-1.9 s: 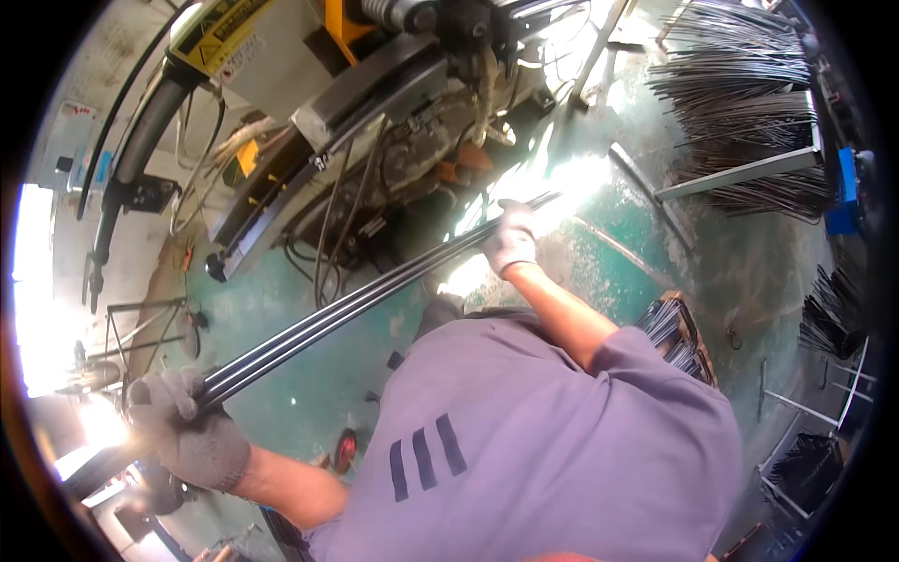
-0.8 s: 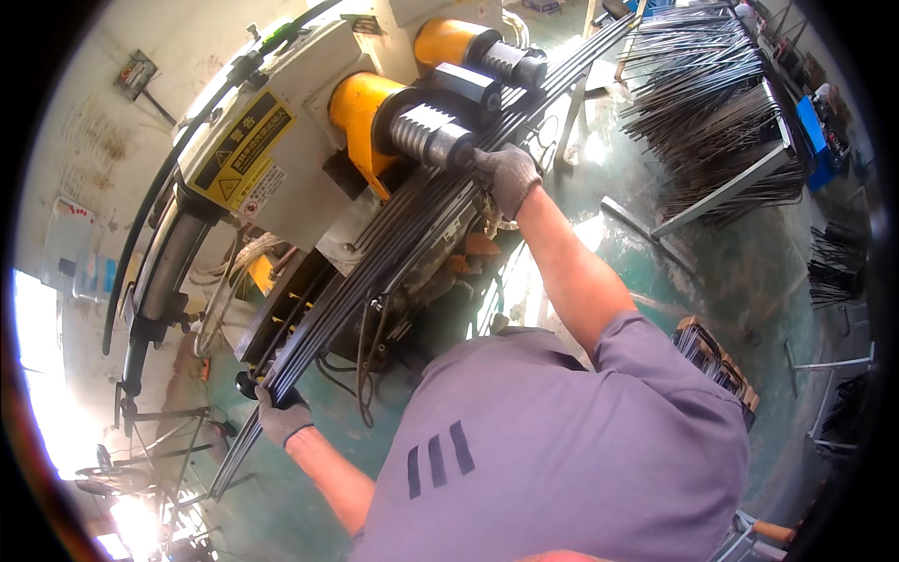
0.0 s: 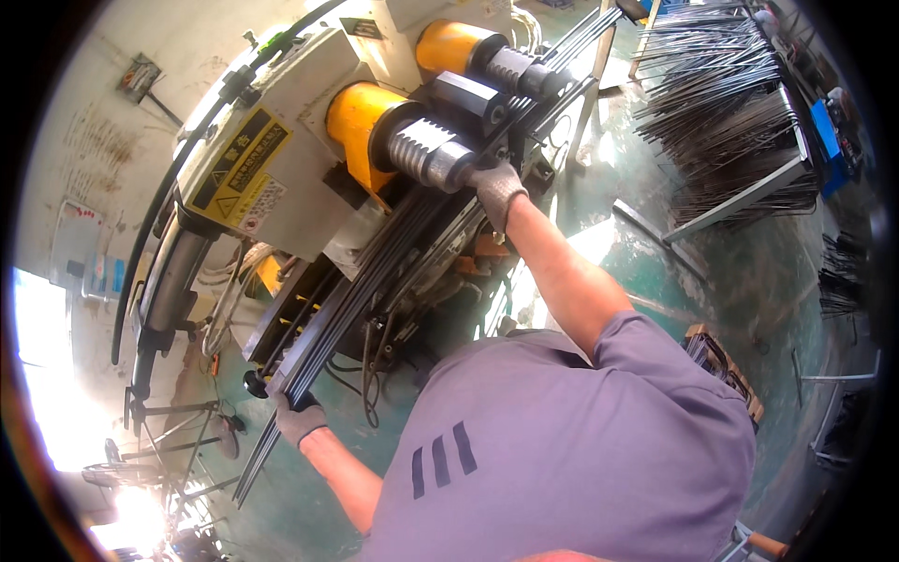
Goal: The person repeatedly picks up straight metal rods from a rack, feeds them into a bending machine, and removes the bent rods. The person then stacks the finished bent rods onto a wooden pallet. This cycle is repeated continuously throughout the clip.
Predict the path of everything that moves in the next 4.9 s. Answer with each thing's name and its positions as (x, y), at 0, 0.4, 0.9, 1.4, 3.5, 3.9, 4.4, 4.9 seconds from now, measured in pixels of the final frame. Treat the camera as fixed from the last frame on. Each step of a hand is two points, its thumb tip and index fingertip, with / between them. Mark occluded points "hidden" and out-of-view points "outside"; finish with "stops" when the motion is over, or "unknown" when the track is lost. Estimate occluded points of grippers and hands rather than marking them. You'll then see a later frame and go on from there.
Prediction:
bundle of dark metal rods: (419, 222) (415, 218) (420, 213) (417, 218) (389, 219) stops
left hand: (272, 394)/(277, 387) (290, 347)/(296, 339) (274, 359)/(278, 351) (271, 366)/(276, 353) (317, 443)/(315, 430) (412, 343)/(402, 336) (415, 348)/(421, 352) (432, 363)/(431, 365)
right hand: (460, 169)/(463, 163) (470, 165)/(471, 161) (494, 189)/(497, 192) (502, 229)/(500, 230) (541, 297)/(545, 305) (545, 238)/(549, 245) (599, 303)/(601, 312) (590, 283)/(593, 287)

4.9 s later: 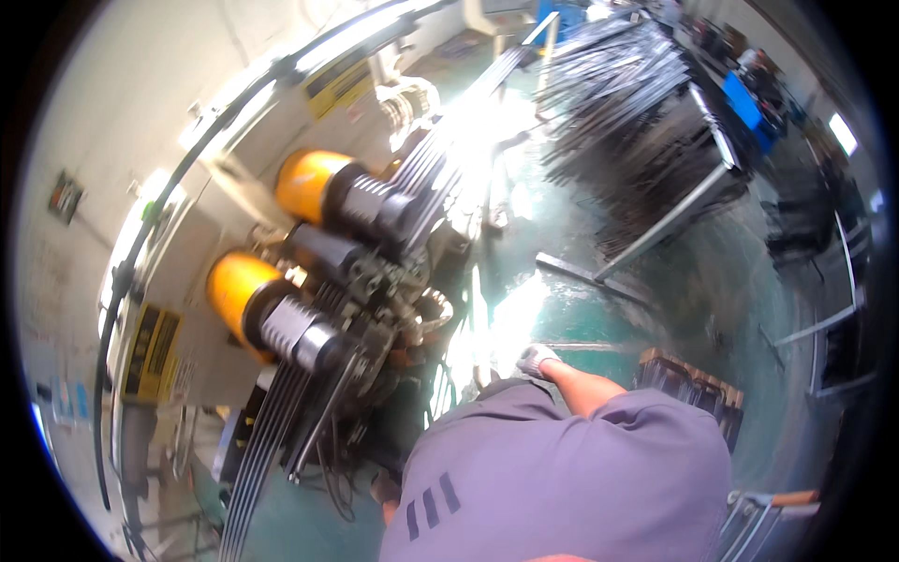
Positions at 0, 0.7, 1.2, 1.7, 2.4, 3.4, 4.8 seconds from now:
bundle of dark metal rods: (292, 382) (292, 382) (292, 382) (292, 382) (335, 313) (333, 320) (335, 326)
left hand: (387, 466)/(388, 467) (392, 397)/(396, 398) (344, 417)/(351, 413) (181, 509)/(165, 507) (73, 146)/(76, 123) (67, 223)/(63, 216) (86, 264)/(76, 253)
right hand: (520, 364)/(525, 365) (529, 339)/(532, 340) (544, 211)/(545, 210) (466, 10)/outside (346, 53)/(359, 48) (337, 55)/(351, 54) (322, 45)/(338, 49)

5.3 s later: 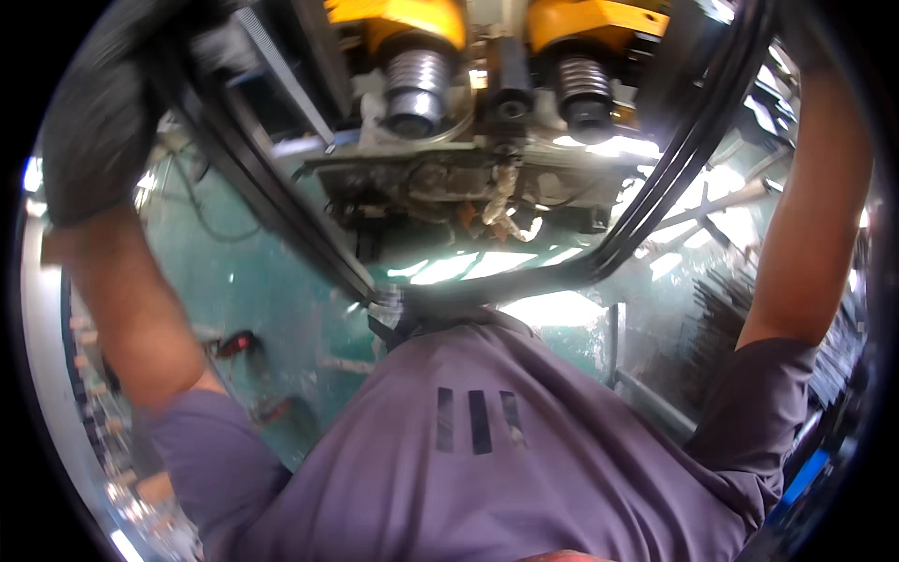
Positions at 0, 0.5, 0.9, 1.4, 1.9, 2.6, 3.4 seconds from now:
bundle of dark metal rods: (485, 289) (332, 537) outside outside outside (530, 551) (516, 555)
left hand: outside (182, 445)/(171, 430) outside outside (587, 537)/(589, 534) (550, 513)/(549, 515) (513, 512)/(511, 512)

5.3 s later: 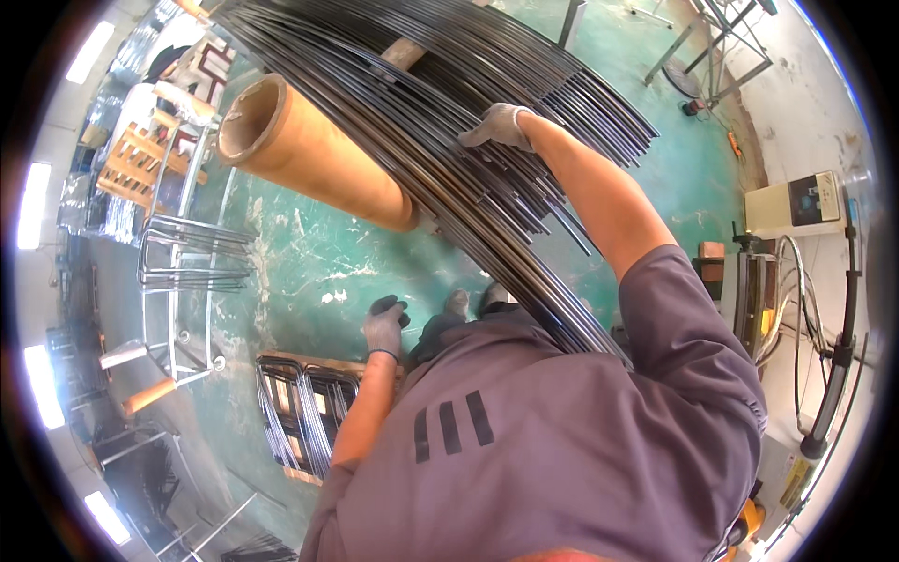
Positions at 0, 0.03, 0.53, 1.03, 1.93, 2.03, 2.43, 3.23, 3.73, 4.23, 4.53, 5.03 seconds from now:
bundle of dark metal rods: (386, 84) (389, 81) (422, 82) (491, 199) (589, 330) (602, 332) (648, 354) (682, 445) (690, 453) (690, 444) stops
left hand: (401, 306)/(396, 298) (402, 302)/(398, 294) (431, 293)/(435, 281) (458, 174)/(483, 188) (733, 483)/(715, 481) (745, 521)/(731, 515) (754, 541)/(754, 534) (819, 354)/(815, 358) (795, 336)/(790, 342) (783, 349)/(778, 353) (786, 353)/(781, 360) (775, 378)/(771, 384)
right hand: (465, 144)/(479, 135) (466, 142)/(481, 133) (509, 164)/(535, 185) (614, 384)/(632, 380) (602, 461)/(606, 460) (601, 458)/(600, 458) (604, 461)/(603, 463) (677, 541)/(681, 538) (700, 525)/(699, 525) (696, 524)/(696, 520) (695, 521)/(695, 518) (694, 534)/(689, 530)

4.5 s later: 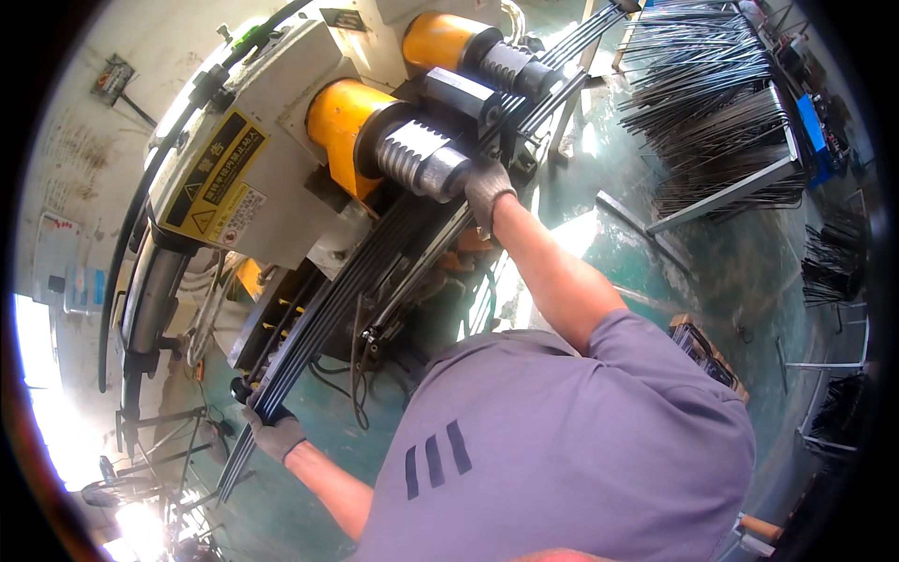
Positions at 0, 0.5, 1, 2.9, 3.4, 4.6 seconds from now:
bundle of dark metal rods: (405, 228) (403, 233) (401, 232) (324, 339) (383, 245) (383, 245)
left hand: (242, 408)/(249, 394) (263, 383)/(269, 368) (266, 391)/(267, 373) (236, 474)/(237, 459) (299, 467)/(305, 449) (391, 342)/(398, 334)
right hand: (461, 176)/(458, 172) (478, 177)/(479, 176) (518, 218)/(514, 218) (544, 317)/(548, 319) (528, 311)/(534, 318) (594, 304)/(597, 311)

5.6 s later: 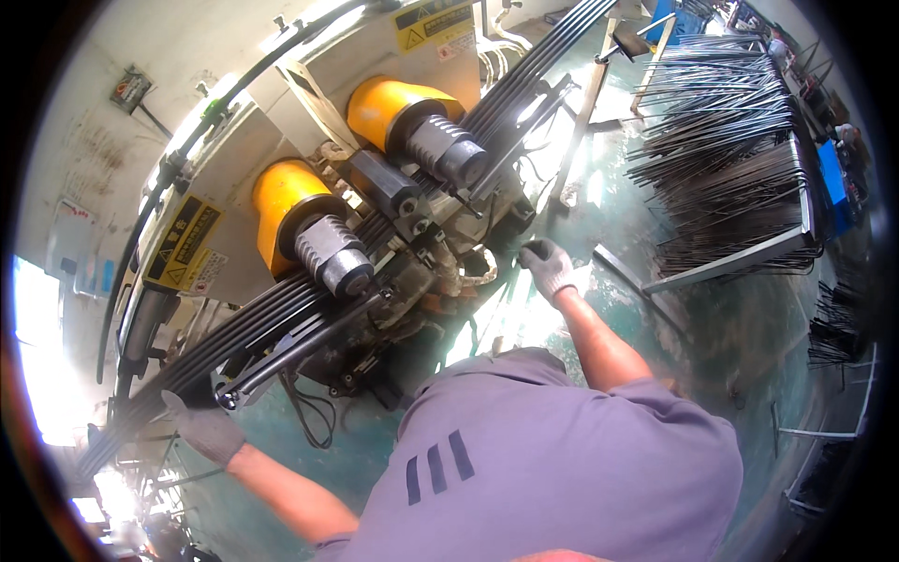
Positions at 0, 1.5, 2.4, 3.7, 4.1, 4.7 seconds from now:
bundle of dark metal rods: (377, 232) (390, 238) (379, 229) (373, 249) (373, 239) (521, 390)
left hand: (166, 392)/(175, 369) (171, 112)/(172, 100) (154, 112)/(130, 93) (135, 144)/(115, 143) (139, 181)/(118, 180) outside
right hand: (523, 253)/(524, 251) (424, 193)/(419, 171) (418, 179)/(419, 163) (417, 205)/(410, 193) (417, 197)/(412, 185) (524, 307)/(507, 300)

